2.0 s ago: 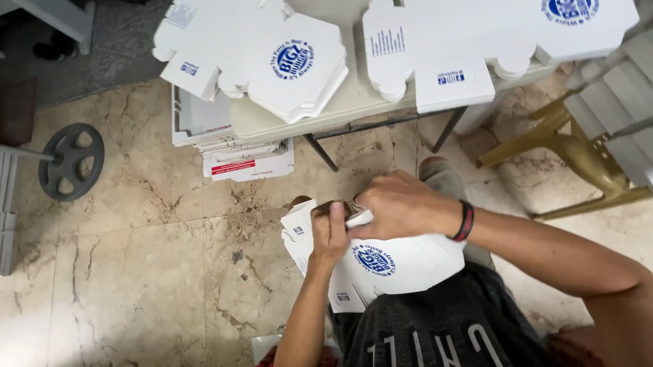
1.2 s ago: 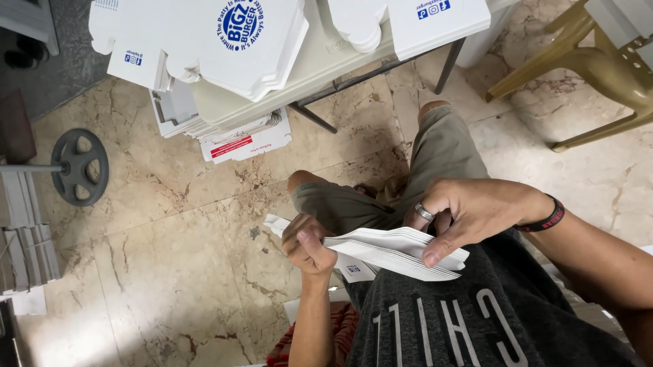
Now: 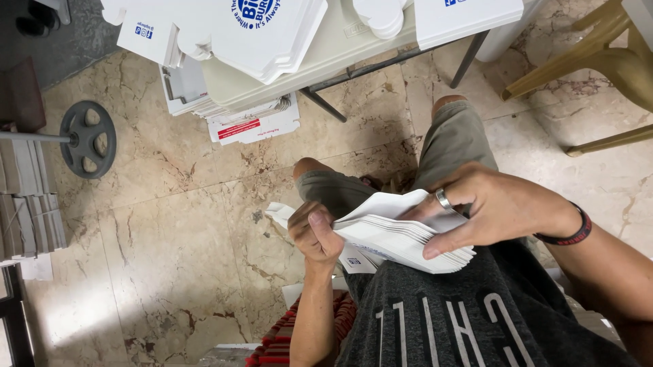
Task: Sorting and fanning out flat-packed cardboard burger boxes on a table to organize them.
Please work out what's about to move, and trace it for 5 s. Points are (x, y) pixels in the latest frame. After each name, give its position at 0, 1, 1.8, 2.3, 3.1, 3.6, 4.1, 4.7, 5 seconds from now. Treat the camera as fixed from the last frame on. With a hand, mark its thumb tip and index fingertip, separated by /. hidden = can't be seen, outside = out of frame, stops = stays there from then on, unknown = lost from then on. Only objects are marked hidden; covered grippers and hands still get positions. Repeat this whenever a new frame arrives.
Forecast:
bundle of flat white burger boxes: (384, 234) (387, 233) (384, 229) (381, 231) (378, 208) (363, 200) (357, 202) stops
left hand: (315, 213)/(330, 236) (313, 212)/(329, 233) (317, 207)/(328, 231) (314, 204)/(327, 229) (303, 168)/(329, 197) (288, 163)/(317, 199) (282, 172)/(306, 204) stops
right hand: (425, 257)/(395, 223) (431, 254)/(396, 220) (425, 255)/(392, 223) (421, 212)/(390, 189) (403, 166)/(377, 164) (375, 186)/(356, 166) (370, 187)/(351, 164) (366, 180)/(347, 163) (368, 194)/(348, 172)

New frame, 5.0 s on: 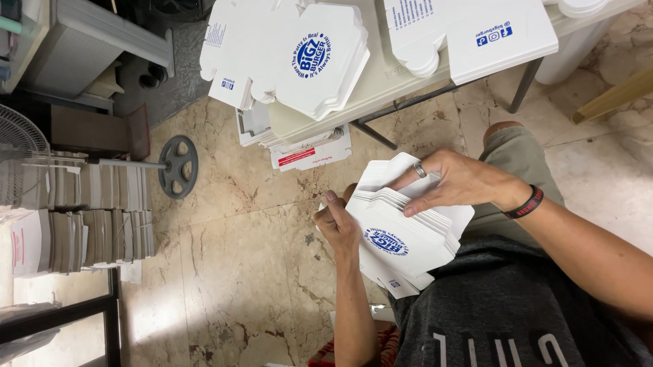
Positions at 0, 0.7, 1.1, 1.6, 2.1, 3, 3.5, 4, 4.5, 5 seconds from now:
bundle of flat white burger boxes: (398, 226) (395, 226) (397, 228) (398, 230) (416, 241) (468, 197) (535, 188) (627, 176) (589, 148) outside
batch of flat white burger boxes: hidden hidden hidden hidden hidden (296, 217) (266, 39) (267, 46) stops
left hand: (329, 196)/(351, 225) (332, 193)/(354, 222) (332, 194)/(354, 222) (331, 197)/(349, 225) (362, 218)/(378, 198) (241, 166)/(256, 199) outside (409, 159)/(400, 154) (403, 177)/(390, 165) (423, 2)/outside
right hand: (404, 218)/(387, 197) (404, 190)/(384, 189) (405, 227)/(384, 189) (407, 227)/(384, 190) (429, 216)/(424, 148) (528, 179)/(507, 159) unknown

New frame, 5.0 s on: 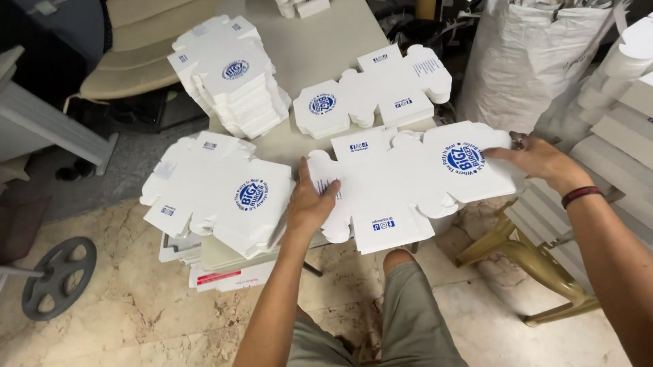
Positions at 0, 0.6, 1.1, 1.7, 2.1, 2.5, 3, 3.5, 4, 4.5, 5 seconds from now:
bundle of flat white burger boxes: (408, 178) (417, 184) (412, 136) (408, 135) (411, 135) (390, 80) (386, 70) (380, 85) (370, 88) (367, 88) (377, 87)
stack of flat white burger boxes: (410, 192) (417, 189) (410, 128) (409, 127) (413, 127) (389, 81) (385, 72) (380, 87) (371, 91) (368, 91) (378, 91)
left hand: (336, 183)/(299, 158) (325, 180)/(324, 184) (307, 159)/(292, 127) (325, 147)/(294, 108) (318, 153)/(297, 114) (302, 104)/(294, 81) (303, 78)/(304, 81) (289, 104)/(292, 105) (306, 96)/(304, 109) (307, 97)/(305, 108) (309, 108)/(305, 111)
right hand: (485, 148)/(516, 140) (483, 150)/(497, 157) (513, 139)/(542, 114) (502, 134)/(527, 101) (521, 134)/(548, 104) (509, 46)/(506, 54) (451, 27)/(459, 35) (445, 50)/(456, 54) (435, 49)/(451, 59) (433, 46)/(449, 58) (436, 49)/(456, 61)

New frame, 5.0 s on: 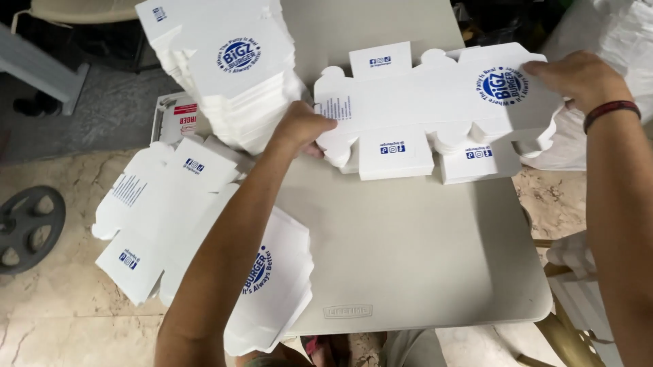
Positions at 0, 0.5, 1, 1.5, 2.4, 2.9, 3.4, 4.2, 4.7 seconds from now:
bundle of flat white burger boxes: (428, 105) (438, 106) (428, 110) (426, 114) (418, 119) (423, 113) stops
stack of flat white burger boxes: (428, 111) (438, 112) (427, 116) (426, 121) (417, 125) (424, 121) stops
batch of flat white burger boxes: (199, 240) (199, 240) (199, 240) (199, 240) (199, 240) (199, 240) (189, 253) (192, 241) (172, 266)
left hand: (334, 125)/(326, 123) (406, 44)/(390, 30) (412, 32)/(386, 57) (412, 34)/(391, 70) (509, 43)/(487, 54) (287, 139)/(277, 104) (202, 322)/(159, 308) (229, 302)/(182, 295) (174, 356)/(166, 325)
right hand: (523, 67)/(543, 87) (456, 178)/(455, 163) (455, 185)/(463, 170) (460, 192)/(464, 177) (507, 160)/(507, 164) (411, 230)/(410, 217) (251, 264)/(294, 236) (252, 254)/(292, 212) (200, 274)/(231, 260)

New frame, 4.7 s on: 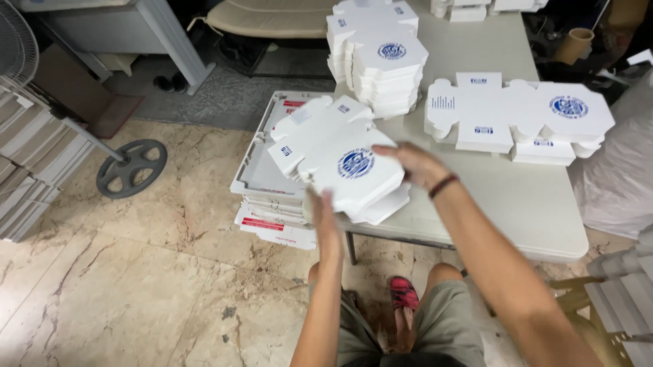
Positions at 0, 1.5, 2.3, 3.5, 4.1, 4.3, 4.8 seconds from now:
batch of flat white burger boxes: (335, 153) (419, 173) (528, 196) (508, 191) (539, 231) (547, 357) (388, 360)
left hand: (332, 197)/(312, 195) (336, 218)/(314, 191) (418, 221)/(395, 196) (413, 221)/(382, 192) (473, 262)/(460, 260) (442, 303)/(457, 302) (317, 329)/(333, 323)
right hand: (365, 150)/(369, 161) (520, 162)/(519, 154) (635, 187)/(648, 165) (637, 177)/outside outside (601, 305)/(582, 249) (411, 284)/(420, 293)

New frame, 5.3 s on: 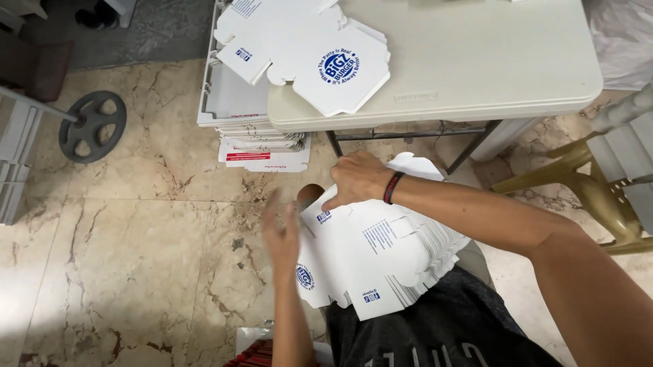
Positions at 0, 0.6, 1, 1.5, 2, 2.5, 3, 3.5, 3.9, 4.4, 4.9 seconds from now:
batch of flat white burger boxes: (372, 240) (379, 237) (373, 241) (383, 247) (379, 253) (380, 241) (384, 237) (383, 240) stops
left hand: (290, 205)/(282, 195) (307, 184)/(329, 199) (295, 199)/(310, 227) (284, 215)/(303, 240) (279, 222)/(303, 244) (281, 216)/(298, 241) (284, 209)/(300, 237) (280, 214)/(298, 238) stops
right hand: (323, 211)/(352, 191) (327, 215)/(347, 201) (380, 134)/(388, 157) (419, 228)/(402, 224) (417, 233)/(400, 229) (411, 195)/(389, 186) (413, 217)/(398, 211) (411, 215)/(396, 209) (412, 222)/(387, 199) (409, 220)/(386, 203) (405, 230)/(382, 205)

